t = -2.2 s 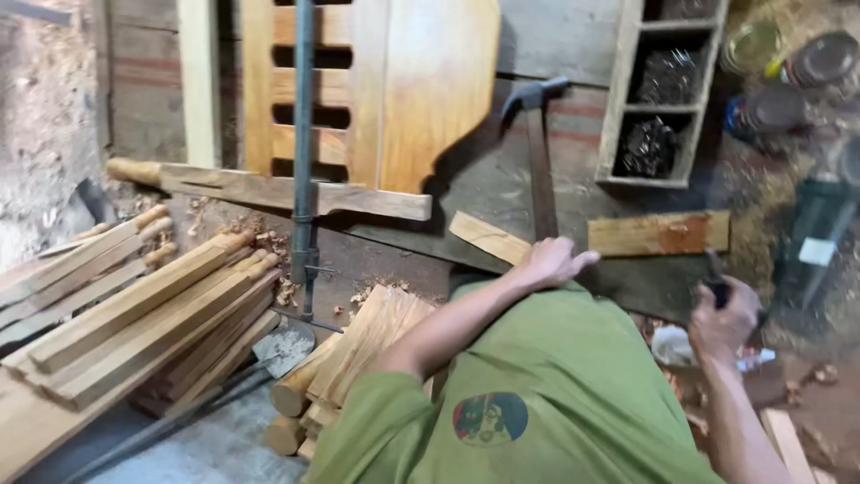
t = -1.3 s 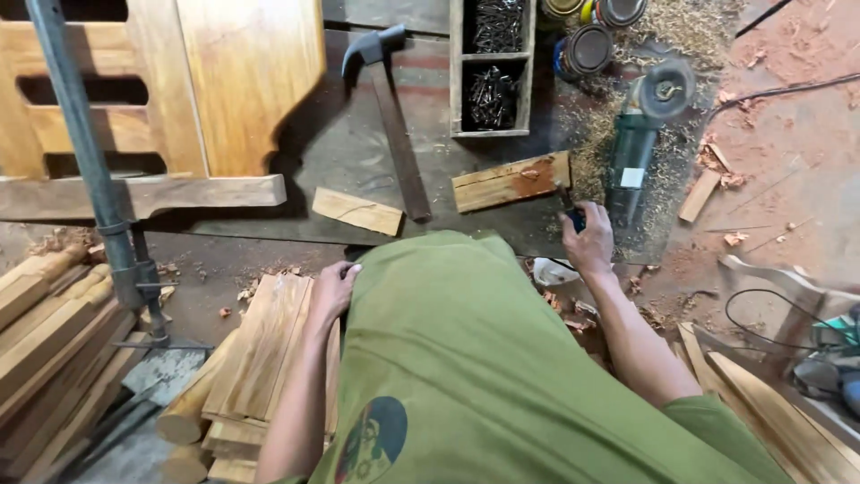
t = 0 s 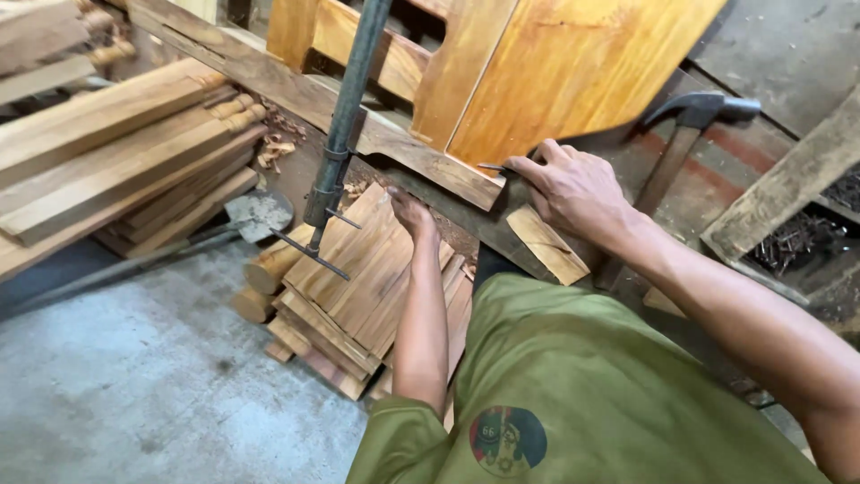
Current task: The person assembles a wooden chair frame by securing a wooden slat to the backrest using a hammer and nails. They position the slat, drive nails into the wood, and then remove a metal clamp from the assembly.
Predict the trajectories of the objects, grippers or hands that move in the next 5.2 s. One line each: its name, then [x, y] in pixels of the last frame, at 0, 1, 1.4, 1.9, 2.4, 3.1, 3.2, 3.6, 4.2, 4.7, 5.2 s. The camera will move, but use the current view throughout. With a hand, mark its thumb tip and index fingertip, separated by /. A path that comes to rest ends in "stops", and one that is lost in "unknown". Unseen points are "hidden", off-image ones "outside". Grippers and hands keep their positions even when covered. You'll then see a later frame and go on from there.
small dark-handled chisel: [508, 169] [459, 139] [456, 139] [462, 139] [459, 157] [446, 156] [442, 159] [451, 158] [463, 151] [442, 155] [444, 158]
left hand: [389, 188]/[400, 190] [388, 176]/[401, 175] [383, 174]/[400, 173] [384, 177]/[397, 175] [382, 175]/[386, 175] [389, 175]/[392, 175] stops
right hand: [528, 187]/[513, 168] [458, 143]/[476, 140] [461, 139]/[473, 136] [466, 140]/[479, 133] [462, 160]/[476, 165] [451, 164]/[460, 168] [446, 159]/[456, 164] [456, 163]/[464, 169] [467, 163]/[468, 151] [460, 177]/[445, 156] [463, 179]/[445, 155]

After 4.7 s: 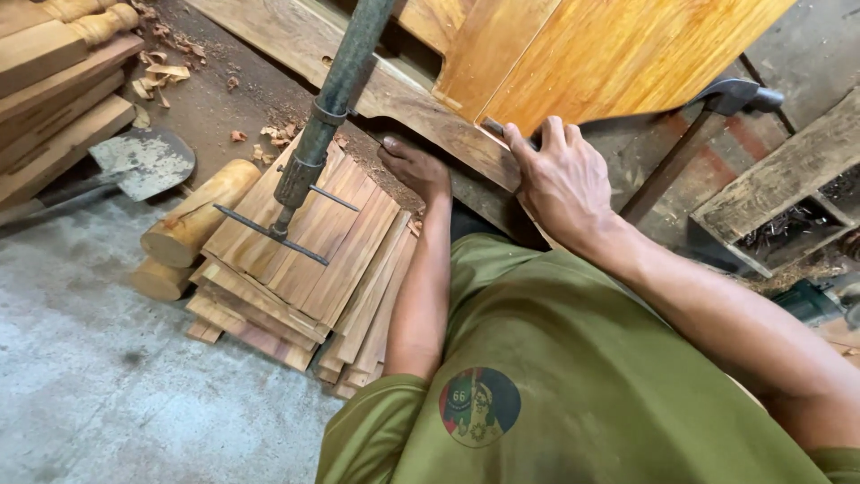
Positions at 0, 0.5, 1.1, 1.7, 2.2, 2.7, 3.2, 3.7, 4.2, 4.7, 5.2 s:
small dark-handled chisel: [505, 133] [467, 148] [466, 156] [457, 166] [485, 179] [522, 195] [527, 135] [580, 95] [634, 120] [756, 159] [781, 391]
left hand: [389, 141]/[382, 140] [392, 142]/[385, 140] [392, 141]/[384, 141] [392, 141]/[385, 141] [394, 142]/[383, 141] [390, 142]/[382, 142] [389, 144]/[380, 142] [388, 143]/[376, 140] [385, 141]/[384, 137] [404, 156]/[390, 155] [541, 182]/[516, 142]
right hand: [526, 163]/[509, 135] [523, 163]/[503, 132] [511, 164]/[499, 132] [517, 164]/[499, 137] [541, 188]/[525, 155] [571, 200]/[558, 177] [536, 146]/[527, 136] [517, 127]/[506, 114] [561, 146]/[548, 140] [636, 173]/[623, 156] [687, 336]/[700, 328]

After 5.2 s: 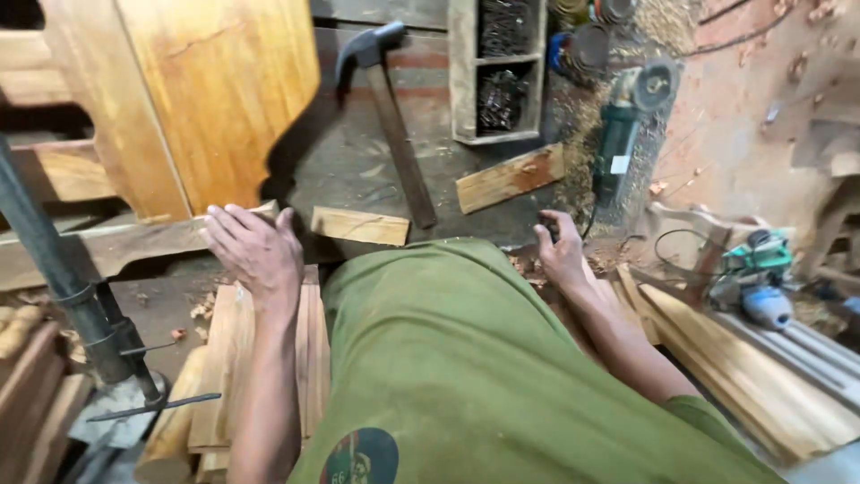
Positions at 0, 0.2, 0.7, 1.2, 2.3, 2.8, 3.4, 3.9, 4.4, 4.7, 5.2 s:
claw hammer with wooden handle: [395, 128] [395, 128] [395, 128] [395, 128] [395, 128] [395, 128] [457, 164] [76, 187] outside outside outside
small dark-handled chisel: [551, 226] [594, 225] [628, 258] [629, 248] [604, 217] [555, 258] hidden hidden hidden hidden hidden
glue-stained wooden block: [511, 177] [511, 177] [518, 177] [539, 181] [564, 154] [564, 154] hidden hidden hidden hidden hidden
black metal nail punch: hidden hidden hidden hidden hidden [500, 156] [92, 439] outside outside outside outside
left hand: [293, 214]/[228, 209] [297, 208]/[250, 218] [481, 231]/[487, 176] [530, 235]/[498, 201] [519, 101]/[517, 66] [500, 157]/[481, 146] [97, 432]/[69, 431] outside outside outside outside
right hand: [540, 225]/[543, 210] [560, 214]/[569, 202] [549, 236]/[555, 224] [532, 236]/[537, 227] [522, 219]/[541, 199] [436, 194]/[446, 163] [420, 222]/[439, 200] [155, 285]/[157, 288] [17, 284]/[17, 285] [3, 294]/[20, 285] outside/[37, 293]

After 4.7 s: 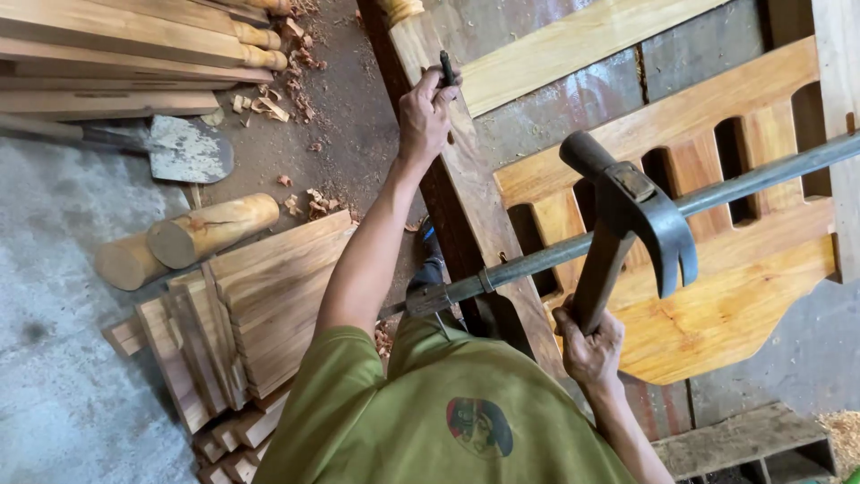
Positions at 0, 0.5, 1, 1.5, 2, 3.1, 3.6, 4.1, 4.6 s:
claw hammer with wooden handle: [607, 253] [604, 241] [566, 216] [554, 207] [523, 162] [807, 298] [843, 251] [815, 202] [804, 182]
black metal nail punch: [446, 70] [445, 68] [449, 67] [464, 79] [467, 90] [611, 10] outside hidden hidden
left hand: [454, 88]/[457, 70] [453, 81]/[456, 71] [457, 82]/[461, 71] [454, 93]/[467, 76] [454, 96]/[470, 72] [601, 36]/[619, 14] outside outside unknown
right hand: [560, 311]/[564, 314] [558, 306]/[560, 325] [543, 297]/[550, 311] [543, 291]/[557, 302] [535, 251]/[555, 252] [671, 333]/[665, 334] [740, 286]/[719, 294] [734, 247]/[714, 266] [733, 238]/[726, 242]

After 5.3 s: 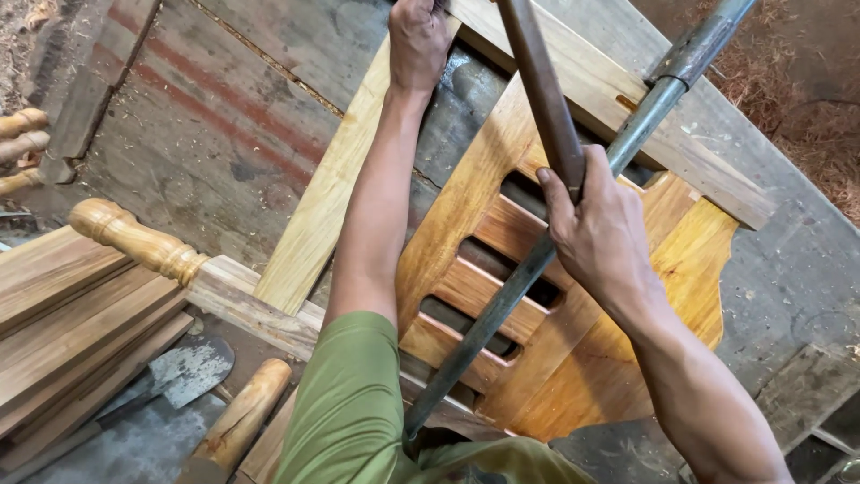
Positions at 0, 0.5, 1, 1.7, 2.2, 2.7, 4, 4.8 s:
claw hammer with wooden handle: [540, 81] [535, 82] [697, 225] [649, 246] [623, 200] [621, 144] [677, 205] [744, 199]
black metal nail punch: [438, 7] [440, 10] [480, 19] [539, 32] [540, 44] [552, 44] [562, 50] [573, 55]
left hand: [421, 8]/outside outside/[446, 17] outside/[470, 1] [541, 46]/[555, 26] [522, 55]/[546, 29] [524, 65]/[562, 30] [564, 61]/[577, 43] [542, 74]/[579, 40]
right hand: [546, 176]/[566, 169] [542, 169]/[565, 169] [613, 309]/[619, 305] [606, 328]/[607, 331] [603, 305]/[615, 303] [620, 246]/[637, 249] [625, 305]/[633, 318] [659, 308]/[670, 318]

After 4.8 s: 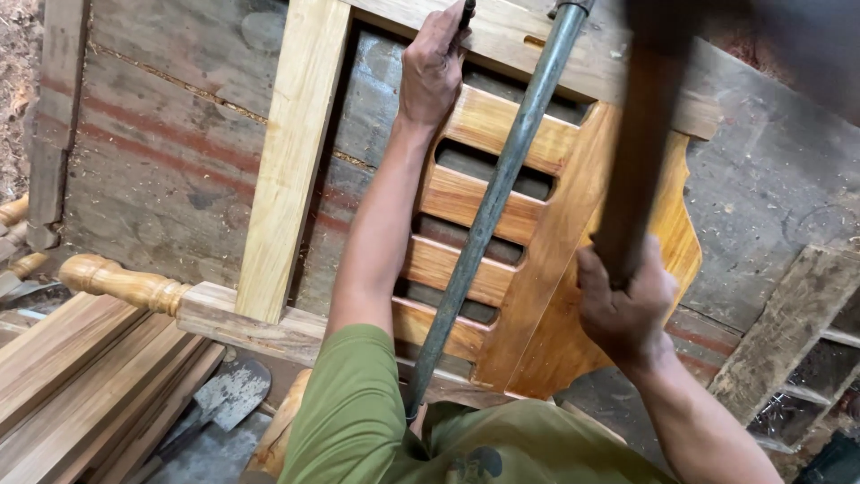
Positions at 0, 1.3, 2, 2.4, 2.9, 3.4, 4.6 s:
claw hammer with wooden handle: [642, 121] [749, 286] [714, 279] [700, 243] [739, 198] [845, 257] [740, 240]
black metal nail punch: [466, 15] [640, 82] [634, 72] [630, 79] [639, 85] [650, 80] [642, 83]
left hand: [445, 41]/outside [625, 98]/[652, 74] [626, 89]/[649, 66] [603, 94]/[638, 67] [619, 98]/[648, 73] [631, 95]/[668, 75] [615, 100]/[647, 76]
right hand: [585, 250]/[602, 257] [668, 345]/[665, 345] [658, 338]/[655, 339] [668, 327]/[675, 327] [699, 297]/[709, 296] [741, 329]/[736, 325] [694, 322]/[694, 318]

